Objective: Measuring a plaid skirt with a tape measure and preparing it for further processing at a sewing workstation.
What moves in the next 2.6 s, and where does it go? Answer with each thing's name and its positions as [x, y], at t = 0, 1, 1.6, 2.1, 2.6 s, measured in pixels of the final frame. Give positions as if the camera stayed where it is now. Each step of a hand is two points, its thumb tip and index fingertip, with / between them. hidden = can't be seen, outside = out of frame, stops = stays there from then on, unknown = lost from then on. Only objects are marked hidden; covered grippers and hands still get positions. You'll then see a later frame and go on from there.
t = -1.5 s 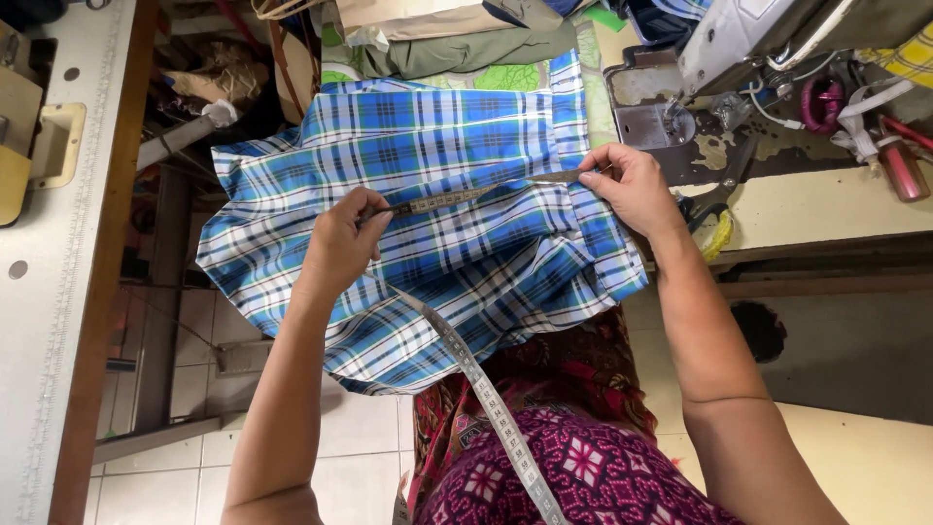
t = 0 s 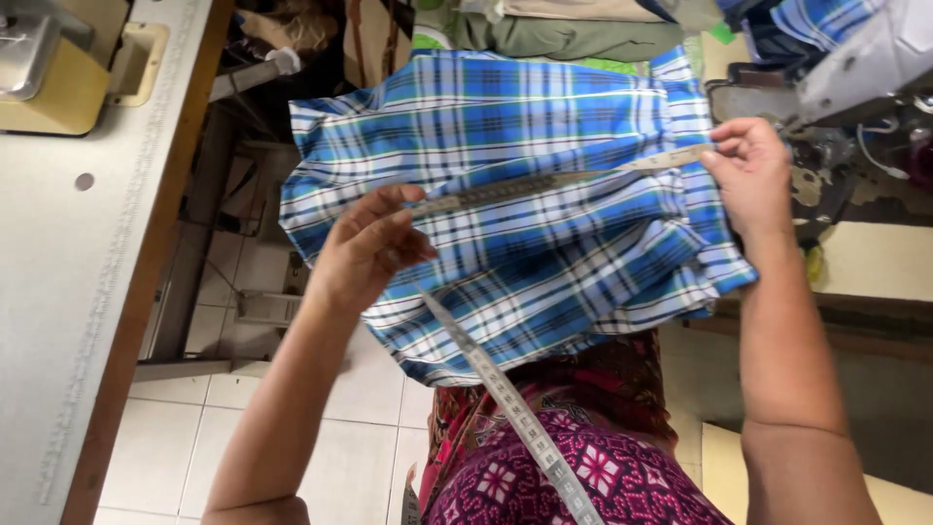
tape measure: [437, 206] [385, 215] [389, 263] stops
left hand: [405, 217]/[414, 198] [326, 224]/[323, 223] [312, 291]/[318, 288] [321, 296]/[323, 276] [324, 303]/[311, 261]
right hand: [704, 153]/[717, 134] [711, 139]/[723, 130] [703, 146]/[715, 131] [668, 134]/[671, 122] [644, 178]/[646, 168]

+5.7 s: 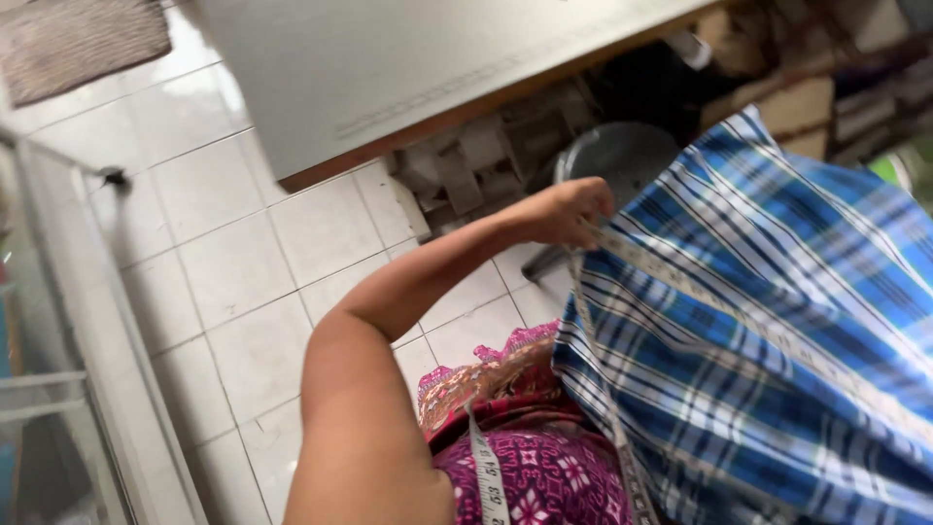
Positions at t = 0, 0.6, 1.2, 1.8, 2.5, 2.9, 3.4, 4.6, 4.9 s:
blue plaid skirt: [758, 335] [823, 361] [830, 357] [840, 349] [843, 344] [849, 349] [808, 331] [815, 314] [815, 314]
tape measure: [634, 255] [639, 267] [664, 290] hidden hidden hidden hidden hidden hidden
left hand: [597, 245]/[615, 205] [603, 240]/[608, 214] [579, 228]/[592, 203] [852, 410]/[910, 358] outside outside outside outside outside

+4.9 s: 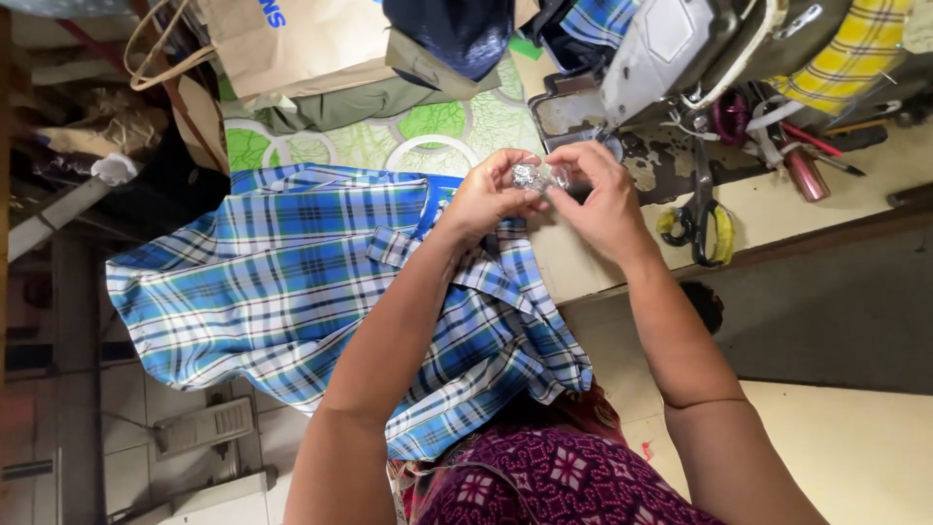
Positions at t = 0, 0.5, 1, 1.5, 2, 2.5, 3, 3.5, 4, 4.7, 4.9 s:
small clear bag of metal fasteners: [536, 176] [528, 175] [528, 170] [520, 165] [524, 169] [522, 170] [527, 164] [497, 152] [494, 128] [689, 187] [838, 178]
left hand: [538, 195]/[536, 157] [533, 187]/[537, 158] [530, 188]/[529, 161] [529, 177]/[524, 159] [534, 181]/[533, 160] [532, 186]/[533, 159] [532, 173]/[529, 159] [492, 146]/[498, 138] [475, 130]/[479, 119] [507, 158]/[505, 143] [508, 157]/[507, 143]
right hand: [551, 193]/[548, 165] [558, 163]/[557, 148] [552, 154]/[556, 148] [542, 153]/[549, 153] [549, 171]/[548, 163] [545, 171]/[546, 160] [550, 158]/[550, 152] [557, 132]/[557, 128] [513, 123]/[509, 112] [706, 178]/[707, 170] [845, 175]/[842, 168]

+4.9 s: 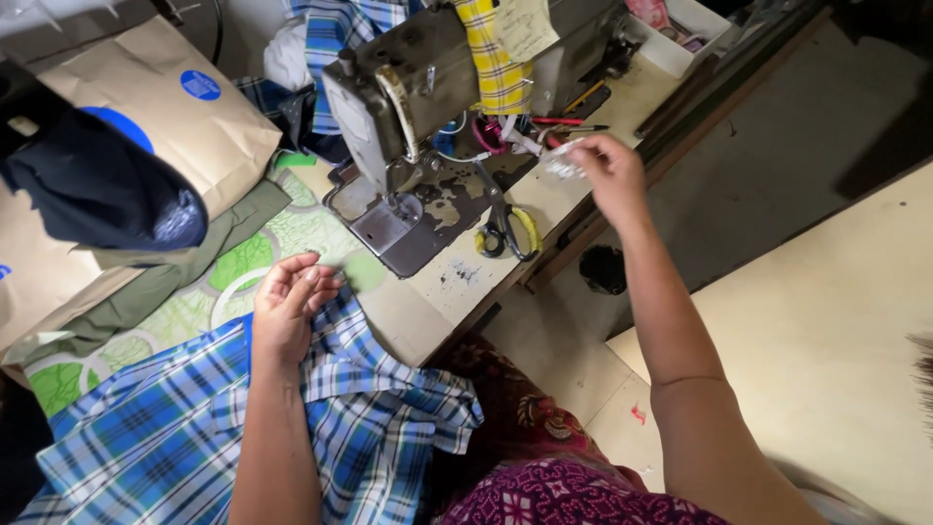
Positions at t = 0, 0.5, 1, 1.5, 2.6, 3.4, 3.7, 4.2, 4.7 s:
small clear bag of metal fasteners: [566, 160] [589, 94] [574, 106] [569, 109] stops
hand sewing needle: hidden hidden hidden hidden hidden [557, 73] [376, 258] [295, 265] [359, 280]
left hand: [315, 270]/[312, 257] [308, 263]/[308, 254] [311, 262]/[312, 253] [311, 265]/[311, 252] [314, 266]/[311, 253] [313, 264]/[307, 255] [307, 268]/[302, 249] [288, 265]/[289, 254] [239, 269]/[245, 271]
right hand: [575, 152]/[571, 148] [609, 77]/[602, 78] [582, 88]/[578, 89] [569, 98]/[570, 93] [586, 75]/[595, 73] [579, 76]/[582, 85] [383, 226]/[387, 233] [292, 258]/[298, 262] [358, 280]/[358, 280]

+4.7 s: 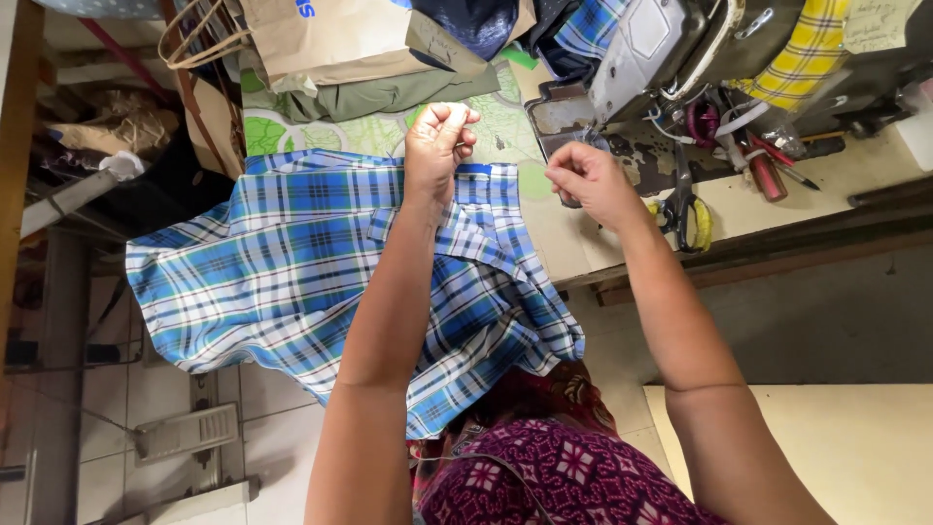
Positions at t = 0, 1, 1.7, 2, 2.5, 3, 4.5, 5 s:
blue plaid skirt: [350, 277] [354, 290] [405, 309] [417, 335] [419, 339] [414, 363] [414, 318] [414, 318]
hand sewing needle: [548, 172] hidden hidden hidden hidden hidden [758, 254] [638, 226]
left hand: [462, 107]/[464, 112] [464, 119]/[460, 127] [510, 145]/[503, 148] [545, 152]/[539, 153] [564, 169]/[559, 165] [509, 186]/[508, 184] [483, 174]/[486, 184] [627, 233]/[626, 232]
right hand: [548, 172]/[548, 171] [524, 274]/[519, 259] [595, 287]/[583, 285] [634, 286]/[622, 280] [626, 283]/[615, 274] [614, 279]/[606, 271] [776, 253]/[778, 273] [646, 232]/[643, 223]

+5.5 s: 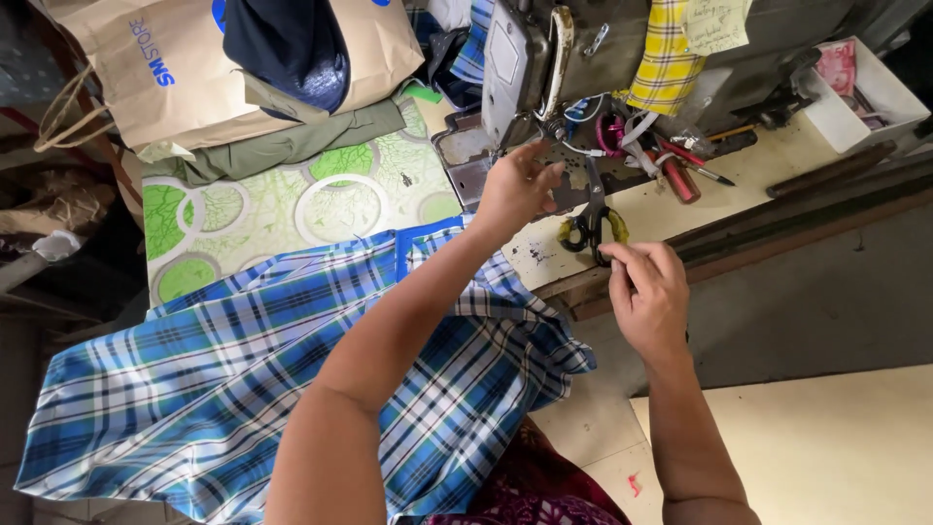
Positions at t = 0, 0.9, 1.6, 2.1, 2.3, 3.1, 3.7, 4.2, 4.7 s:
hand sewing needle: [601, 254] [585, 275] [565, 253] [394, 212] [348, 187] [375, 152] [381, 163] stops
left hand: [559, 168]/[544, 148] [524, 99]/[538, 111] outside outside [171, 271]/[175, 251] [355, 165]/[343, 147] [373, 171]/[374, 162] [360, 162]/[365, 163] [366, 164]/[369, 166]
right hand: [621, 258]/[604, 247] [596, 279]/[588, 274] [576, 251]/[571, 251] [404, 208]/[397, 213] [353, 186]/[349, 185] [383, 159]/[377, 144] [380, 157]/[380, 155] [380, 154]/[381, 147] [375, 161]/[380, 155]

